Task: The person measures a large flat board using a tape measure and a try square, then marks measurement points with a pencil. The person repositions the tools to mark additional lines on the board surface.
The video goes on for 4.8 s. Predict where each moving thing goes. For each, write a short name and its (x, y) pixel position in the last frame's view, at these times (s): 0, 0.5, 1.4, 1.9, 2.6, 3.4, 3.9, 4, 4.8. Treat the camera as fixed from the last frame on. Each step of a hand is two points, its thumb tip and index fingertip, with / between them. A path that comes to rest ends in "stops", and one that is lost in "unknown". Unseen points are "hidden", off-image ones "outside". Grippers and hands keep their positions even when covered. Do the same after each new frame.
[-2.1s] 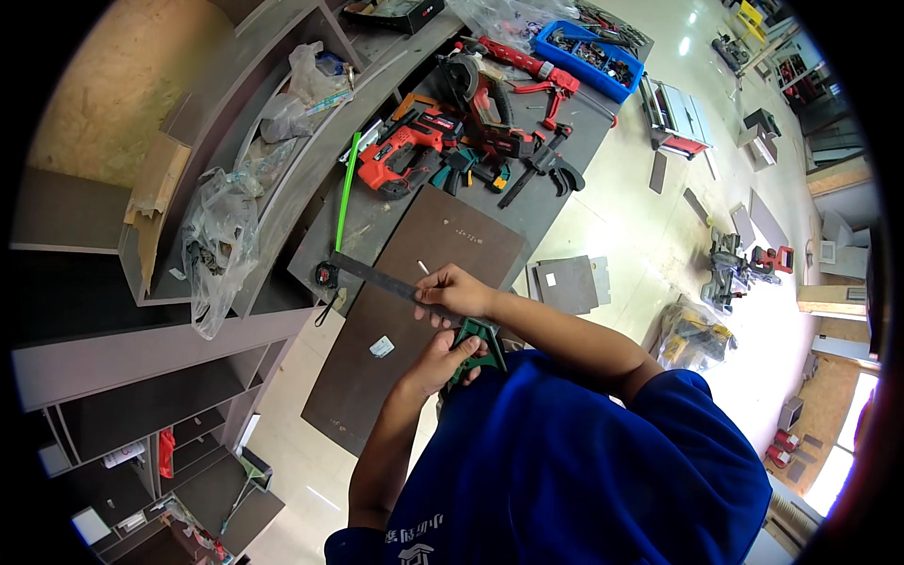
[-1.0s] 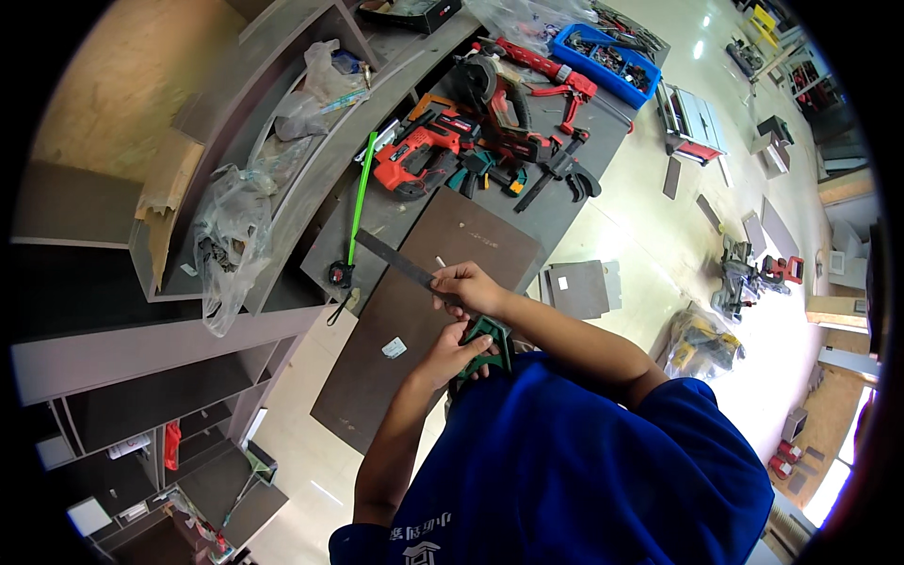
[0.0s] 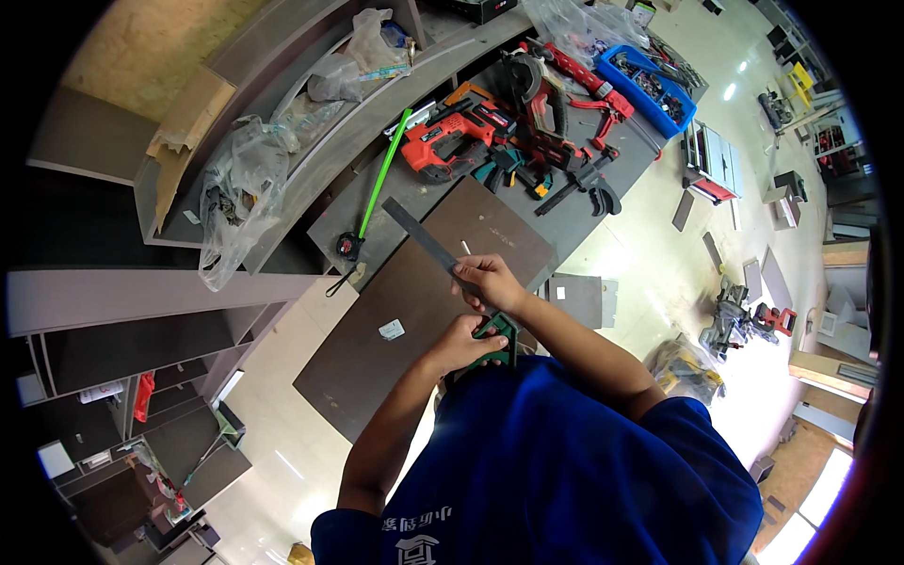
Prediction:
combination square with green head and steel ruler: (449, 264) (450, 274) (503, 309) (509, 287) (490, 288) (491, 285) (487, 283) (486, 283) (480, 282)
white pencil: (469, 253) (469, 258) (548, 336) (543, 328) (536, 317) (540, 317) (534, 298) stops
left hand: (505, 339)/(502, 339) (502, 344)/(503, 345) (533, 352)/(530, 356) (514, 346)/(517, 343) (507, 335)/(505, 335) (509, 329)/(508, 330) (509, 327)/(510, 329) (509, 327)/(510, 329) (524, 324)/(521, 322)
right hand: (457, 268)/(456, 283) (456, 277)/(455, 293) (543, 346)/(541, 345) (543, 324)/(543, 321) (528, 325)/(526, 317) (529, 322)/(528, 314) (532, 325)/(514, 309) (530, 327)/(512, 311) (528, 326)/(510, 291)

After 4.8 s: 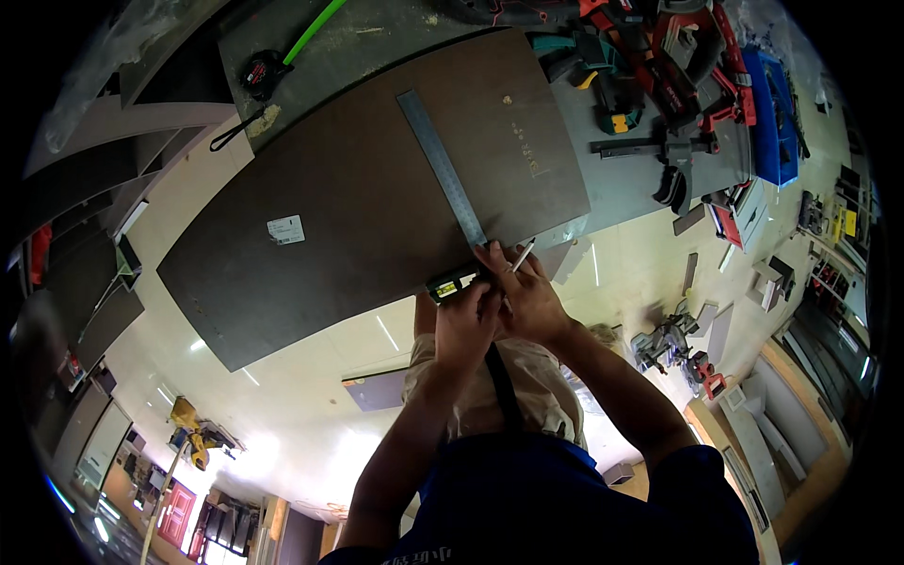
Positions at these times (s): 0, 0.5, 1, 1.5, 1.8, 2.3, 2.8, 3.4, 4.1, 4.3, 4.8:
white pencil: (518, 261) (388, 271) (385, 240) (376, 247) (424, 251) (426, 250) (436, 259) (435, 252) (435, 243) (444, 258) (427, 227)
left hand: (495, 292)/(490, 286) (393, 294)/(397, 296) (388, 262)/(391, 266) (401, 257)/(408, 255) (448, 251)/(441, 244) (443, 250)/(439, 244) (430, 277)/(436, 263) (439, 251)/(449, 244) (449, 248)/(447, 242) (454, 254)/(453, 249) (440, 228)/(439, 223)
right hand: (498, 295)/(500, 241) (495, 300)/(485, 272) (496, 284)/(485, 271) (493, 283)/(484, 268) (493, 286)/(484, 269) (492, 284)/(482, 268) (493, 283)/(483, 269) (492, 282)/(484, 267) (494, 284)/(486, 269) (495, 285)/(485, 269) (497, 283)/(483, 255)

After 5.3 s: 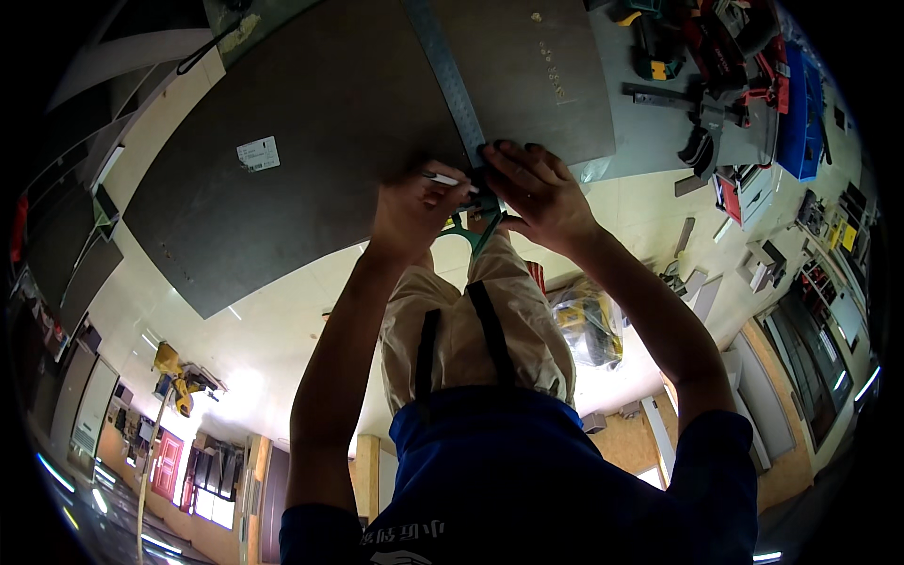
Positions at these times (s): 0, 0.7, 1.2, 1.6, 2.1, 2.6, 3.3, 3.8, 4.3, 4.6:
white pencil: (444, 179) (449, 186) (422, 135) (440, 160) (436, 160) (401, 75) (367, 15) (375, 41) (437, 154) (369, 31)
left hand: (463, 183)/(461, 179) (467, 184)/(462, 177) (438, 135)/(437, 132) (453, 163)/(451, 159) (457, 163)/(453, 159) (422, 82)/(418, 81) (389, 20)/(383, 22) (397, 40)/(395, 42) (461, 160)/(449, 158) (395, 27)/(389, 33)
right hand: (508, 226)/(493, 179) (509, 226)/(492, 176) (507, 221)/(485, 166) (509, 219)/(479, 158) (508, 215)/(480, 156) (508, 218)/(486, 162) (505, 220)/(480, 162) (501, 216)/(475, 148) stops

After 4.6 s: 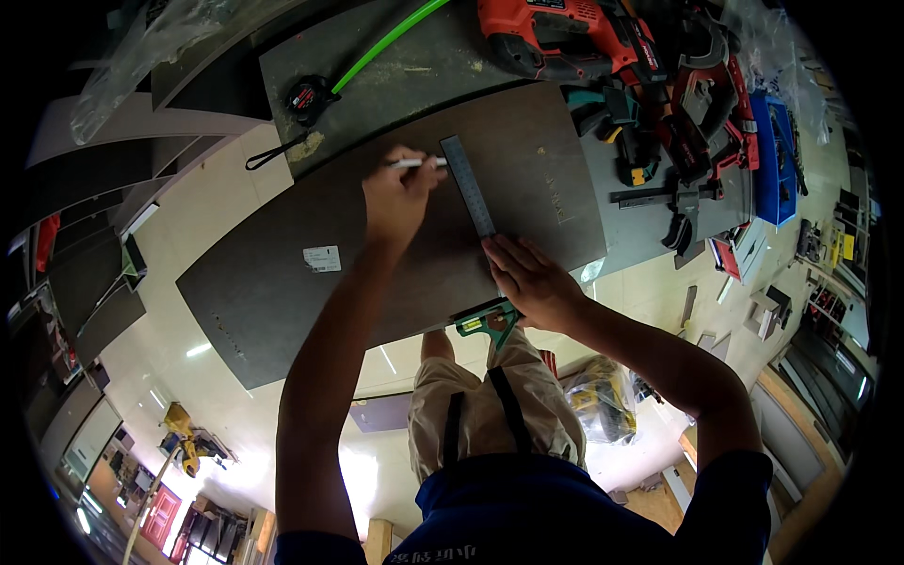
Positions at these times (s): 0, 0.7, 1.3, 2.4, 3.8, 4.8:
combination square with green head and steel ruler: (483, 225) (482, 224) (484, 224) (485, 232) (456, 430) (465, 168)
white pencil: (415, 162) (453, 261) (481, 285) (401, 348) (291, 458) (337, 282)
left hand: (436, 161)/(431, 165) (472, 258)/(467, 258) (496, 291)/(486, 288) (413, 346)/(433, 349) (343, 451)/(333, 476) (362, 287)/(369, 300)
right hand: (517, 312)/(497, 264) (519, 306)/(499, 264) (519, 315)/(496, 261) (522, 314)/(500, 262) (465, 394)/(457, 386) (468, 166)/(485, 159)

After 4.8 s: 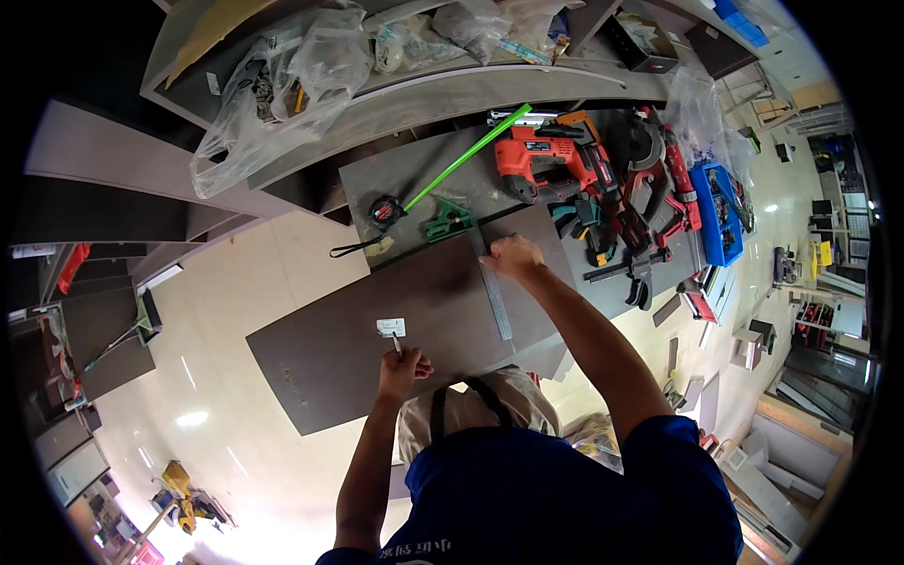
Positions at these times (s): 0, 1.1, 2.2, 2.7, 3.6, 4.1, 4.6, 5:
white pencil: (397, 345) (441, 358) (436, 355) (517, 335) (475, 313) (452, 265) (462, 263) (455, 258)
left hand: (416, 349)/(420, 358) (455, 354)/(461, 368) (451, 351)/(453, 363) (515, 329)/(505, 337) (476, 305)/(482, 310) (456, 257)/(454, 258) (462, 262)/(462, 251) (456, 264)/(455, 260)
right hand: (487, 263)/(498, 257) (490, 265)/(467, 220) stops

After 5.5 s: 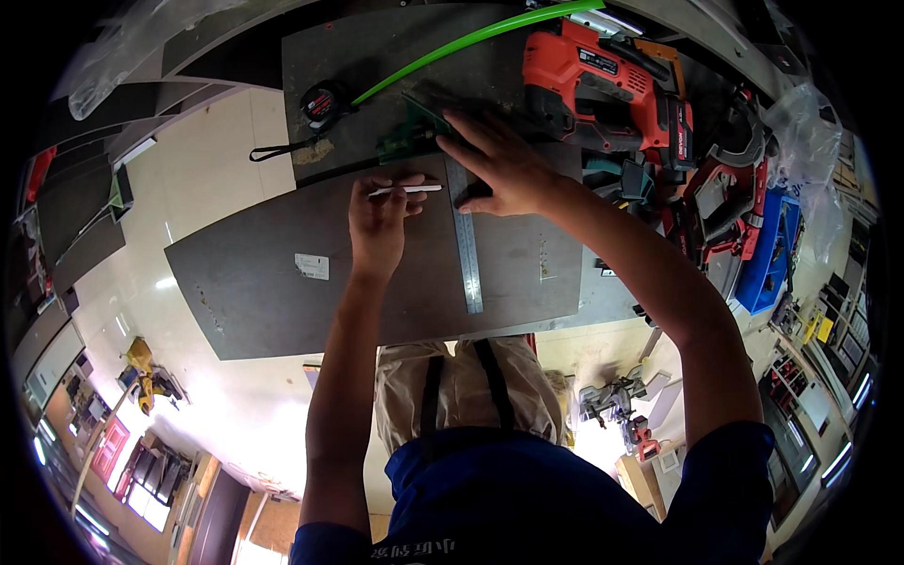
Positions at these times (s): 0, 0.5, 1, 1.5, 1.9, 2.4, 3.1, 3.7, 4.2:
white pencil: (407, 189) (422, 233) (415, 169) (425, 214) (422, 209) (418, 182) (431, 229) (435, 250) (441, 273)
left hand: (401, 186)/(396, 183) (421, 233)/(415, 231) (412, 171)/(408, 168) (424, 220)/(416, 216) (421, 212)/(415, 210) (420, 182)/(412, 180) (428, 233)/(423, 230) (436, 256)/(428, 252) (438, 280)/(431, 275)

